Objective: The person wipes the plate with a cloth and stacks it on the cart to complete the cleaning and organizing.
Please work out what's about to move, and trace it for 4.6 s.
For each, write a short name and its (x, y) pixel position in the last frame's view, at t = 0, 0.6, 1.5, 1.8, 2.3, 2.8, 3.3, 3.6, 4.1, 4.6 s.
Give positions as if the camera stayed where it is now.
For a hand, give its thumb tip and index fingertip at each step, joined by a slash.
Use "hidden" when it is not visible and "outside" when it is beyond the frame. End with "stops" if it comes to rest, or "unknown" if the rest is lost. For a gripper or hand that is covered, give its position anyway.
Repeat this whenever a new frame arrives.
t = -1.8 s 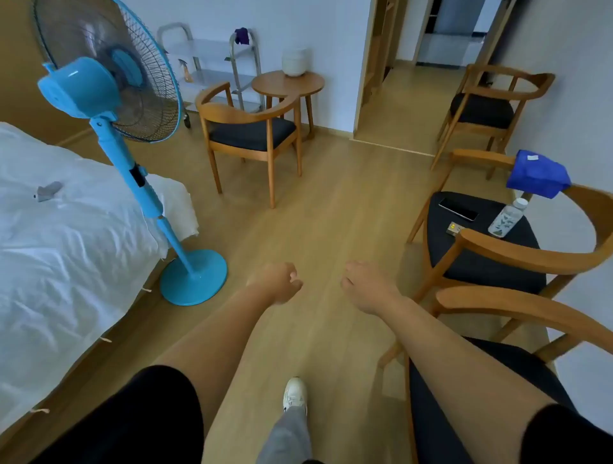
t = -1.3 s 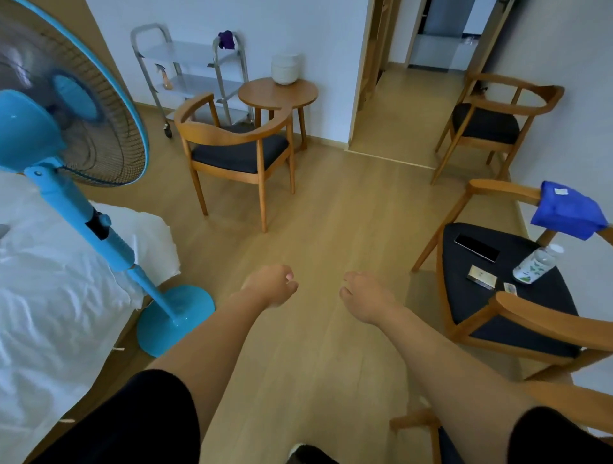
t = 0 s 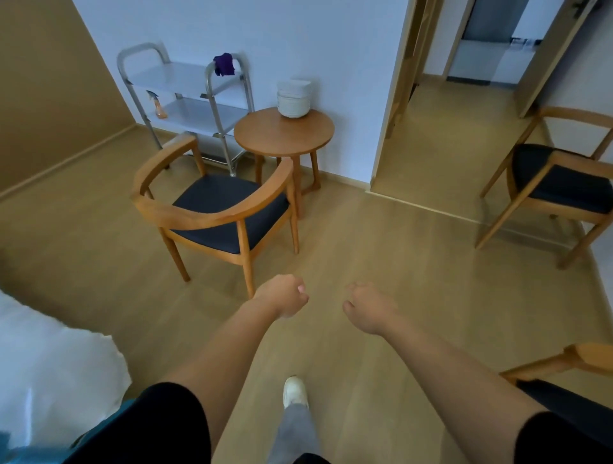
left hand: (304, 290)/(302, 291) (297, 184)/(296, 189) (309, 137)/(306, 144) (296, 132)/(294, 137) (269, 116)/(268, 122) (259, 113)/(256, 119) (252, 103)/(252, 110) (244, 98)/(244, 104) (225, 77)/(223, 80) (225, 61)/(221, 73)
right hand: (346, 296)/(349, 291) (324, 188)/(327, 193) (331, 127)/(332, 131) (317, 123)/(316, 127) (286, 109)/(286, 112) (274, 104)/(272, 107) (268, 96)/(265, 99) (261, 90)/(259, 93) (236, 85)/(237, 87) (235, 86)/(238, 89)

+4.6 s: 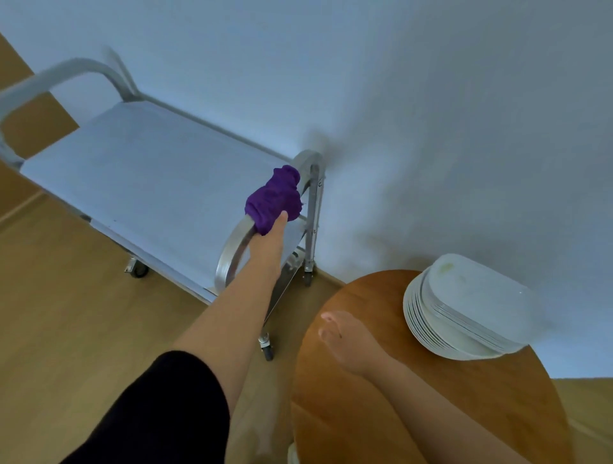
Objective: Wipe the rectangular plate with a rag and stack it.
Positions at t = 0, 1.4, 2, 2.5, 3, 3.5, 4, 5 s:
purple rag: (274, 199) (460, 443) (482, 406) (476, 385) (505, 431) outside outside outside
white rectangular plate: (484, 297) (484, 297) (484, 297) (484, 298) (487, 317) outside outside outside
left hand: (283, 212)/(267, 225) (429, 389)/(427, 406) (441, 284)/(424, 292) (428, 285)/(426, 295) (424, 315)/(432, 313) outside/(390, 457) outside outside
right hand: (319, 325)/(320, 309) (478, 416)/(487, 406) (500, 378)/(505, 377) (497, 358)/(501, 355) (542, 410)/(539, 405) outside outside outside

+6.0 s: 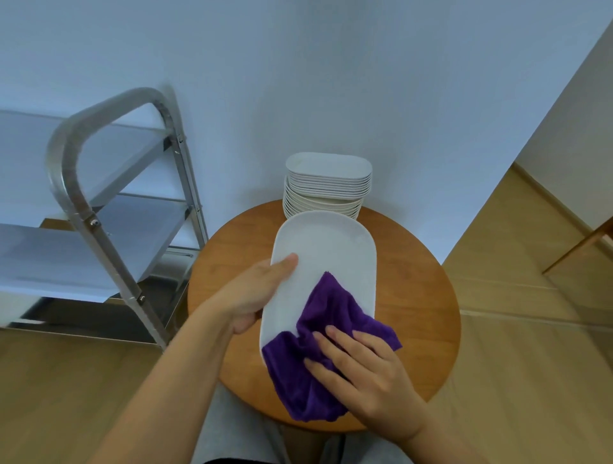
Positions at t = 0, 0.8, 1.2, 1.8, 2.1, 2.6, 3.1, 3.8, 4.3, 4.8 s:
purple rag: (321, 346) (378, 341) (367, 345) (323, 305) (339, 319) (364, 261) (329, 289) (377, 321) (387, 281) (309, 293)
white rectangular plate: (320, 287) (332, 275) (327, 274) (292, 335) (302, 332) (307, 273) (322, 255) (337, 321) (337, 273) (328, 263)
left hand: (297, 252)/(310, 266) (277, 259)/(296, 266) (310, 307)/(307, 274) (291, 327)/(305, 300) (278, 327)/(300, 309) (273, 298)/(290, 261) (289, 261)/(294, 249) (296, 272)/(304, 263) (299, 250)/(301, 243) (263, 243)/(295, 257)
right hand: (315, 370)/(304, 353) (338, 317)/(342, 308) (358, 278)/(351, 277) (293, 300)/(279, 250) (303, 314)/(291, 272) (359, 233)/(364, 211) (342, 258)/(350, 246) (343, 294)/(335, 263) (386, 257)/(400, 230) (284, 302)/(277, 264)

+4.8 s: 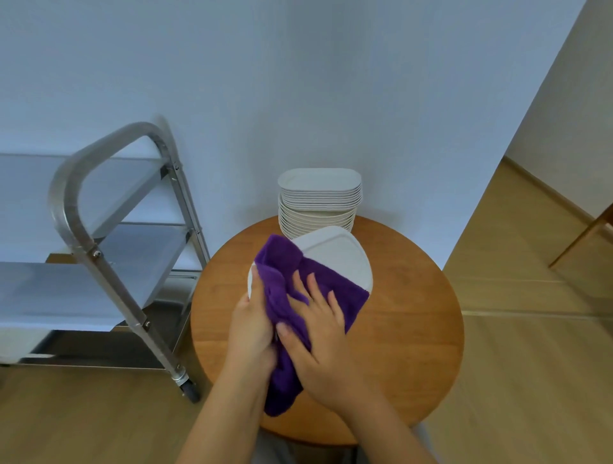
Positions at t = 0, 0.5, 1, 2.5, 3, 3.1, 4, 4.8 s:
purple rag: (302, 306) (376, 308) (376, 334) (327, 298) (320, 289) (323, 281) (337, 235) (381, 340)
white rectangular plate: (316, 276) (333, 300) (324, 298) (250, 291) (249, 296) stops
white rectangular plate: (320, 179) (320, 179) (320, 179) (320, 179) (320, 179) (320, 179) (315, 177) (319, 310)
left hand: (256, 262)/(288, 272) (365, 346)/(349, 327) (282, 310)/(292, 298) (216, 298)/(223, 309) (253, 258)/(241, 258) (274, 221)/(277, 234) (279, 192)/(286, 196) (280, 286)/(283, 286)
right hand: (278, 317)/(270, 281) (378, 277)/(350, 279) (358, 298)/(366, 289) (335, 276)/(327, 279) (325, 267)/(319, 270) (328, 261)/(322, 261) (349, 208)/(343, 212) (371, 289)/(372, 291)

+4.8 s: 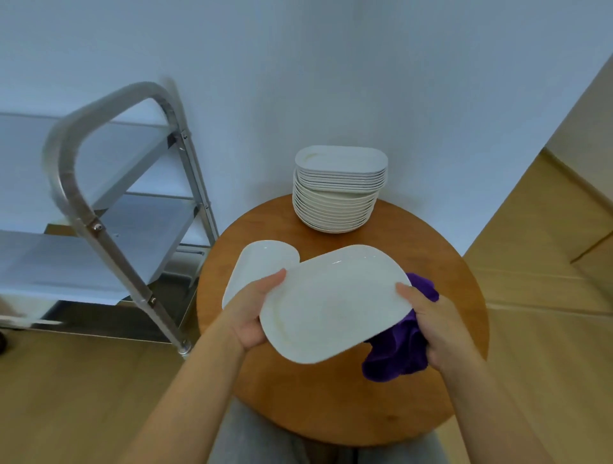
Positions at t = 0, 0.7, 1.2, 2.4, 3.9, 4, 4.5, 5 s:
purple rag: (402, 340) (394, 282) (350, 317) (359, 322) (385, 341) (376, 348) (381, 341) (437, 349)
white rectangular plate: (335, 303) (335, 332) (347, 311) (318, 297) (321, 317) (313, 310) (343, 281) (355, 330)
left hand: (294, 275)/(296, 273) (292, 287)/(295, 284) (292, 279)/(309, 280) (269, 290)/(282, 290) (265, 262)/(273, 262) (257, 262)/(268, 261) (294, 283)/(308, 275) (345, 330)/(335, 312)
right hand: (394, 283)/(394, 284) (374, 279)/(383, 249) (291, 328)/(287, 286) (335, 385)/(319, 336) (349, 313)/(349, 288) (353, 310)/(359, 289) (387, 308)/(395, 304) (391, 307)/(389, 322)

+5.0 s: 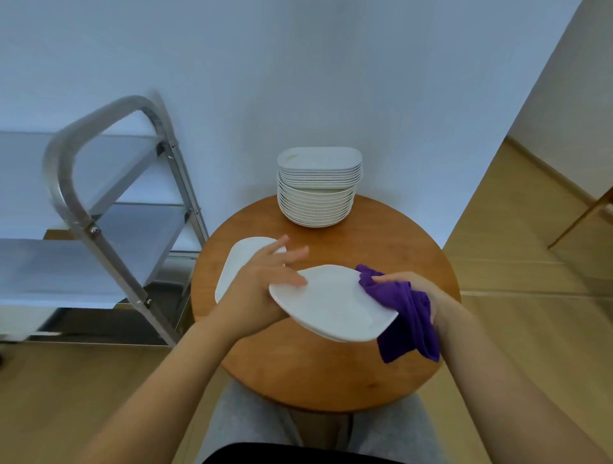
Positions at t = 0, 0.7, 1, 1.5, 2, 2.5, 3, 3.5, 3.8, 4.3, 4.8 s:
purple rag: (406, 316) (334, 285) (353, 278) (366, 325) (389, 303) (304, 289) (356, 288) (324, 318) (307, 308) (299, 291) (303, 276)
white rectangular plate: (332, 302) (340, 344) (333, 324) (315, 284) (328, 289) (331, 271) (310, 272) (299, 271) (273, 267) (248, 272) (254, 273)
left hand: (322, 301)/(314, 289) (331, 294)/(337, 279) (332, 291)/(327, 266) (300, 253)/(287, 241) (283, 251)/(299, 254) (270, 268)/(293, 264) (274, 253)/(291, 255) (286, 274)/(254, 258) (241, 293)/(242, 296) (225, 294)/(223, 301) (240, 261)/(223, 258)
right hand: (365, 283)/(365, 297) (306, 260)/(294, 234) (321, 242)/(324, 238) (353, 276)/(364, 264) (370, 255)/(372, 248) (273, 288)/(269, 254) (361, 255)/(355, 255) (319, 286)/(326, 275) (294, 277)/(304, 266) (290, 265)/(302, 257) (297, 252)/(308, 245)

